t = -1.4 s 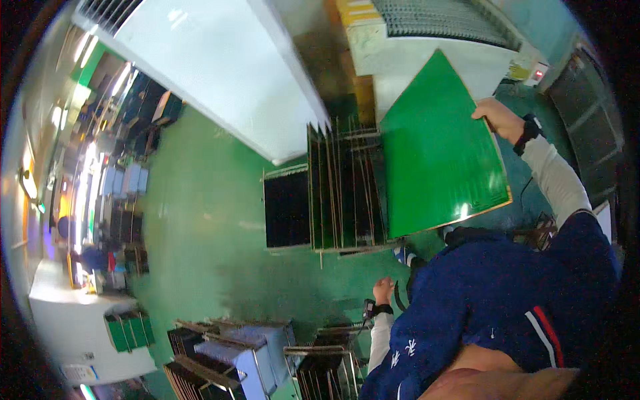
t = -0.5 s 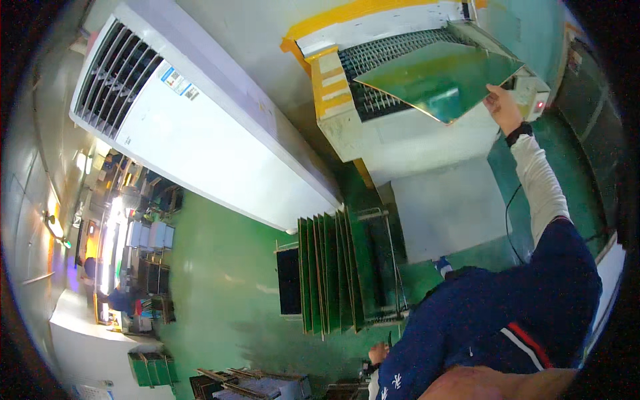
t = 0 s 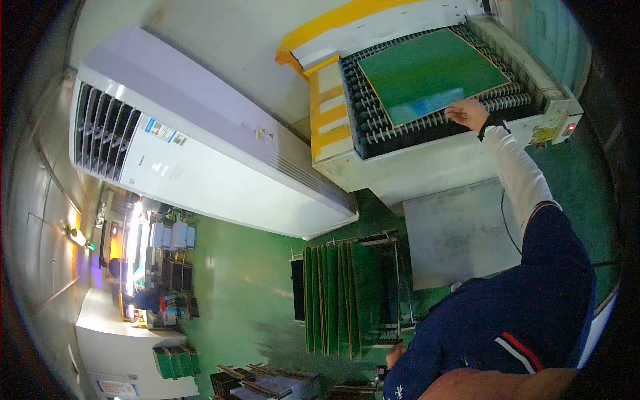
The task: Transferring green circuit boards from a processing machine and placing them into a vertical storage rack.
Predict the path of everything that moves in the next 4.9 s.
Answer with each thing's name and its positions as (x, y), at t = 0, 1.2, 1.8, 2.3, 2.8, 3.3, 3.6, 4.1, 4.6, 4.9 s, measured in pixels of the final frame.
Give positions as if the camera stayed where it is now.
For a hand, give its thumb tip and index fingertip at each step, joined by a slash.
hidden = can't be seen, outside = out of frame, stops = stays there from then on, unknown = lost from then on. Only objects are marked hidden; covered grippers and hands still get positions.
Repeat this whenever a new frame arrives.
green circuit board: (432, 76) (421, 67) (414, 50) stops
green circuit board: (367, 297) (367, 297) (368, 294) (364, 285) (360, 291) (341, 307) (382, 265) (487, 178) (510, 143) (504, 125)
left hand: (404, 346)/(400, 342) (379, 336)/(378, 338) (373, 319)/(359, 316) (374, 310)/(373, 311) (360, 319)/(359, 321) (327, 354)/(322, 362) (343, 337)/(334, 342) (422, 185)/(418, 172) (431, 155)/(428, 138) (402, 219)/(395, 209)
right hand: (453, 103)/(454, 106) (428, 82)/(430, 73) (450, 187)/(449, 183) (441, 280)/(446, 280) (443, 276)/(447, 278) (423, 281)/(421, 279) (436, 255)/(430, 256) (508, 224)/(497, 222) (515, 195)/(508, 190) (504, 170)/(498, 167)

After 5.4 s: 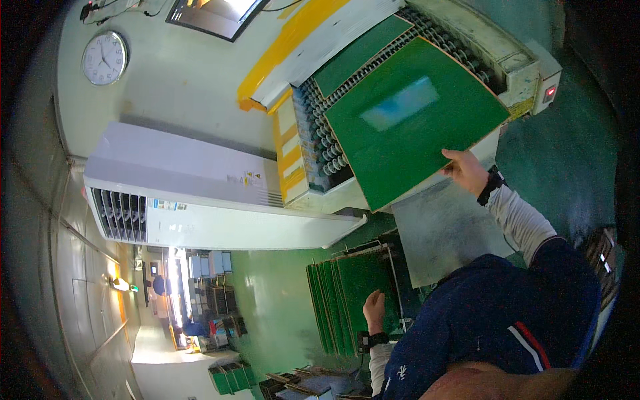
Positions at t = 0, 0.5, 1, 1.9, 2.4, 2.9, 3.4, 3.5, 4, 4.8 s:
green circuit board: (415, 120) (407, 116) (386, 140) (290, 252) stops
left hand: (381, 294)/(378, 291) (381, 305)/(379, 302) (369, 316)/(368, 315) (367, 314)/(354, 309) (365, 309)/(353, 305) (367, 306)/(363, 306) (367, 307)/(367, 305) (367, 307)/(367, 306) (368, 306)/(368, 308) (366, 309)/(364, 310)
right hand: (446, 153)/(447, 156) (444, 142)/(445, 147) (441, 137)/(441, 139) (444, 220)/(442, 226) (428, 261)/(429, 265) (437, 257)/(439, 261) (444, 262)/(445, 265) (445, 263)/(446, 267) (453, 262)/(453, 266) (459, 264)/(460, 269)

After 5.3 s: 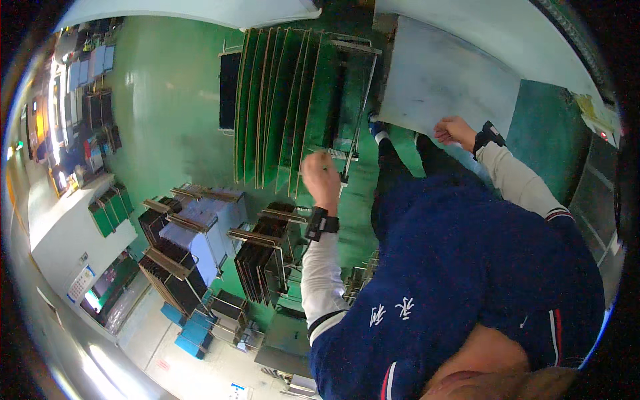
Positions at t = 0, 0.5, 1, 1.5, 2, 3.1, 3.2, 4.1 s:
green circuit board: (319, 112) (319, 112) (319, 112) (320, 125) (321, 118) (335, 107) (394, 65) (541, 41)
left hand: (330, 155)/(324, 150) (359, 148)/(366, 154) (362, 142)/(369, 143) (368, 143)/(374, 137) (362, 141)/(368, 140) (351, 149)/(356, 150) (350, 144)/(355, 145) (366, 121)/(364, 126)
right hand: (438, 124)/(437, 131) (387, 94)/(388, 102) (321, 118)/(310, 115) (318, 128)/(313, 125) (318, 121)/(319, 119) (443, 84)/(438, 67) (505, 87)/(503, 72) (565, 116)/(565, 109)

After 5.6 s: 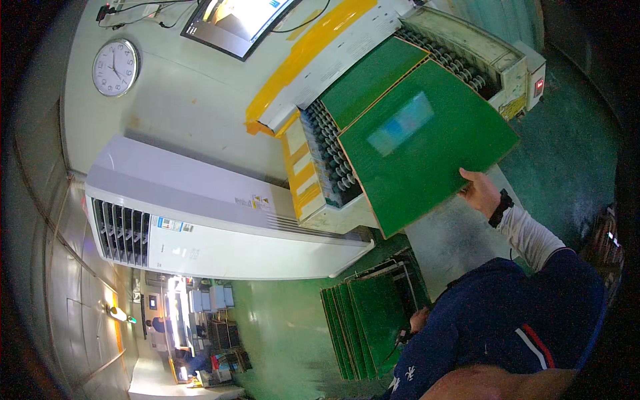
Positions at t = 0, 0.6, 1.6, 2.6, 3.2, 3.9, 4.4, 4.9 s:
green circuit board: (426, 143) (426, 138) (428, 133) (421, 126) (394, 102) stops
left hand: (429, 311)/(427, 308) (427, 310)/(427, 311) (433, 317)/(431, 312) (444, 324)/(440, 320) (428, 321)/(428, 325) (382, 334)/(368, 338) (384, 333)/(382, 333) (387, 329)/(387, 329)
right hand: (461, 171)/(457, 171) (458, 179)/(460, 166) (461, 155)/(460, 156) (459, 157)/(456, 165) (463, 194)/(458, 203) (470, 233)/(470, 239) (447, 261)/(449, 266) (451, 268)/(452, 268)

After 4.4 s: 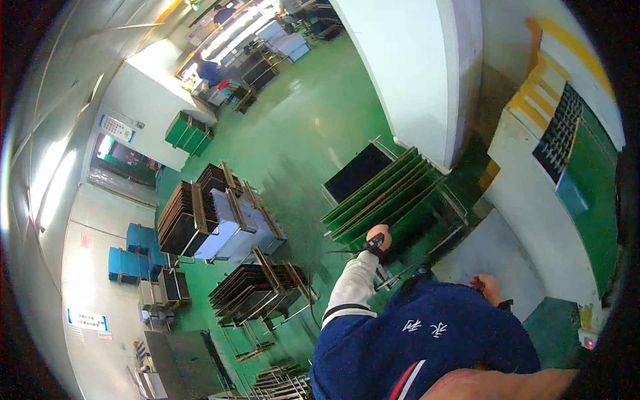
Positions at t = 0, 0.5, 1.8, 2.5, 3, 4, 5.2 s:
green circuit board: (402, 222) (396, 218) (436, 209) (536, 273) (546, 286) (560, 277) (565, 269)
left hand: (386, 235)/(385, 232) (393, 236)/(391, 236) (376, 222)/(368, 220) (544, 244)/(548, 234) (571, 236)/(580, 224) (461, 229)/(459, 231) (425, 268)/(424, 269)
right hand: (482, 274)/(476, 277) (473, 279)/(471, 280) (469, 270)/(462, 272) (501, 318)/(492, 309) (502, 325)/(498, 317) (518, 317)/(514, 305) (528, 306)/(525, 296)

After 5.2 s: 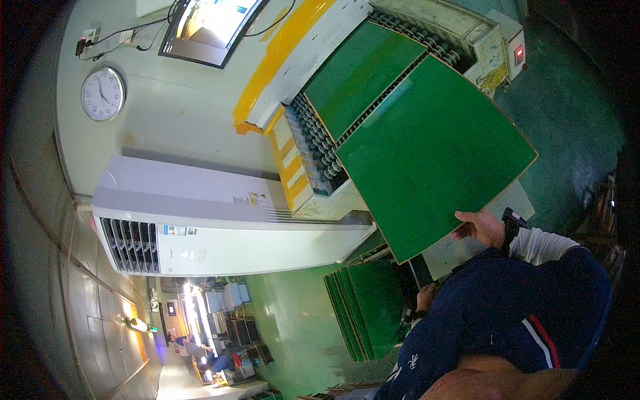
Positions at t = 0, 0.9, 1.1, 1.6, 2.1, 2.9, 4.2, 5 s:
green circuit board: (432, 155) (425, 146) (428, 143) (420, 140) (416, 138) (412, 133) (404, 123) (401, 118)
right hand: (458, 214)/(451, 214) (450, 202)/(444, 208) (450, 197)/(444, 206) (446, 193)/(441, 202) (442, 190)/(437, 201) (437, 181)/(431, 192) (430, 168)/(425, 177) (425, 160)/(421, 168)

